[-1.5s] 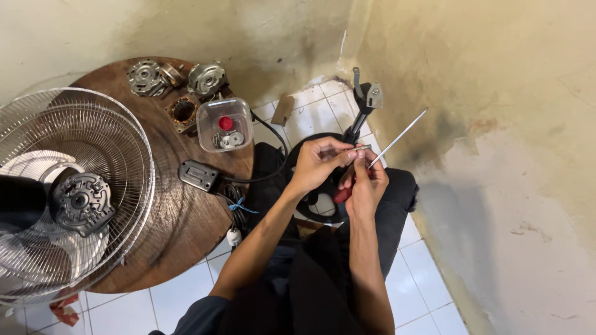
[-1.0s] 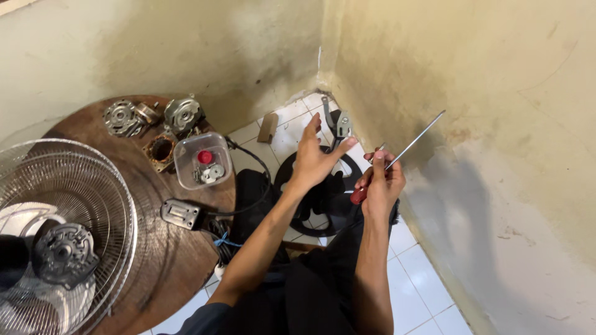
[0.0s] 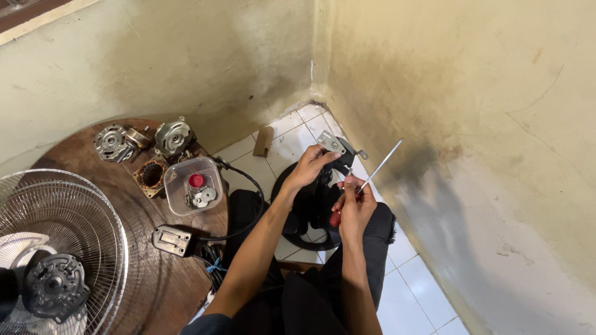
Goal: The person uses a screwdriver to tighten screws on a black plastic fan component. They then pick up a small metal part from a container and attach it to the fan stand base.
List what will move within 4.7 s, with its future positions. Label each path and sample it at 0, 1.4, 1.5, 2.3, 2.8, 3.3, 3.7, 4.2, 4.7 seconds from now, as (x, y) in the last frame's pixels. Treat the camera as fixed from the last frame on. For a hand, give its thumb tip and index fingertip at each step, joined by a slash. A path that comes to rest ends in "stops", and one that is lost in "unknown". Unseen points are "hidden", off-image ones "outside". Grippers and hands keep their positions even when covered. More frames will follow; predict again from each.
red-handled screwdriver: (363, 186) (256, 195) (240, 196) (241, 194) (288, 181) (348, 198) (360, 199) (357, 191) (357, 181)
metal bolt: (349, 173) (238, 188) (225, 195) (228, 195) (272, 182) (327, 195) (338, 192) (338, 182) (338, 173)
small round metal plate: (208, 195) (208, 195) (208, 195) (227, 187) (246, 180) (325, 188) (336, 185) (339, 172) (338, 167)
left hand: (336, 156)/(341, 154) (191, 203)/(192, 193) (189, 202)/(194, 195) (208, 194)/(207, 192) (243, 180)/(252, 167) (317, 185)/(326, 187) (330, 190)/(335, 184) (333, 175)/(336, 171) (332, 170)/(329, 164)
right hand: (349, 180)/(346, 179) (238, 194)/(242, 186) (223, 198)/(227, 191) (227, 200)/(232, 194) (272, 189)/(275, 181) (327, 202)/(328, 195) (338, 197)/(340, 198) (335, 193)/(340, 185) (335, 180)/(348, 170)

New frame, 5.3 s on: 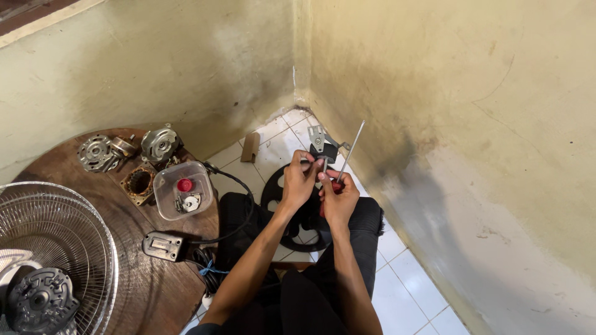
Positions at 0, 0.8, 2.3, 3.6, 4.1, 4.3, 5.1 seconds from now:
red-handled screwdriver: (340, 175) (343, 164) (358, 172) (251, 197) (204, 199) (208, 200) (296, 186)
black fan stand with round base and metal bracket: (314, 181) (309, 179) (308, 185) (325, 176) stops
left hand: (320, 161)/(311, 161) (318, 163)/(318, 145) (321, 172)/(306, 156) (194, 199)/(187, 186) (191, 206)/(192, 209) (194, 207)/(194, 210) (269, 187)/(262, 168)
right hand: (320, 175)/(326, 174) (322, 162)/(333, 148) (348, 158)/(344, 164) (232, 198)/(235, 198) (194, 208)/(199, 205) (196, 208)/(200, 206) (275, 183)/(278, 178)

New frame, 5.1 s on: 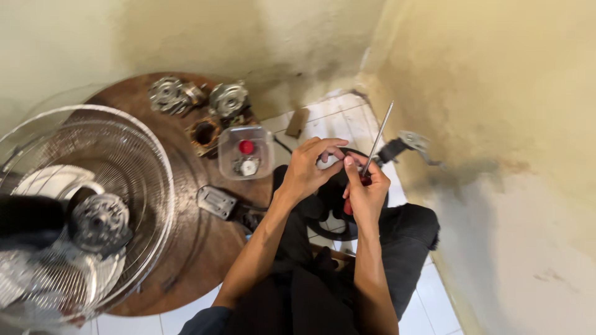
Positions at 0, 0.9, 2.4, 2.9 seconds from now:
red-handled screwdriver: (366, 167) (288, 157) (323, 177) (390, 210)
small round metal plate: (249, 167) (245, 171) (286, 173) (356, 214)
left hand: (343, 162)/(345, 141) (247, 174)/(250, 165) (288, 168)/(286, 160) (356, 212)/(363, 199)
right hand: (347, 160)/(348, 156) (270, 157)/(271, 152) (303, 175)/(304, 168) (370, 201)/(370, 194)

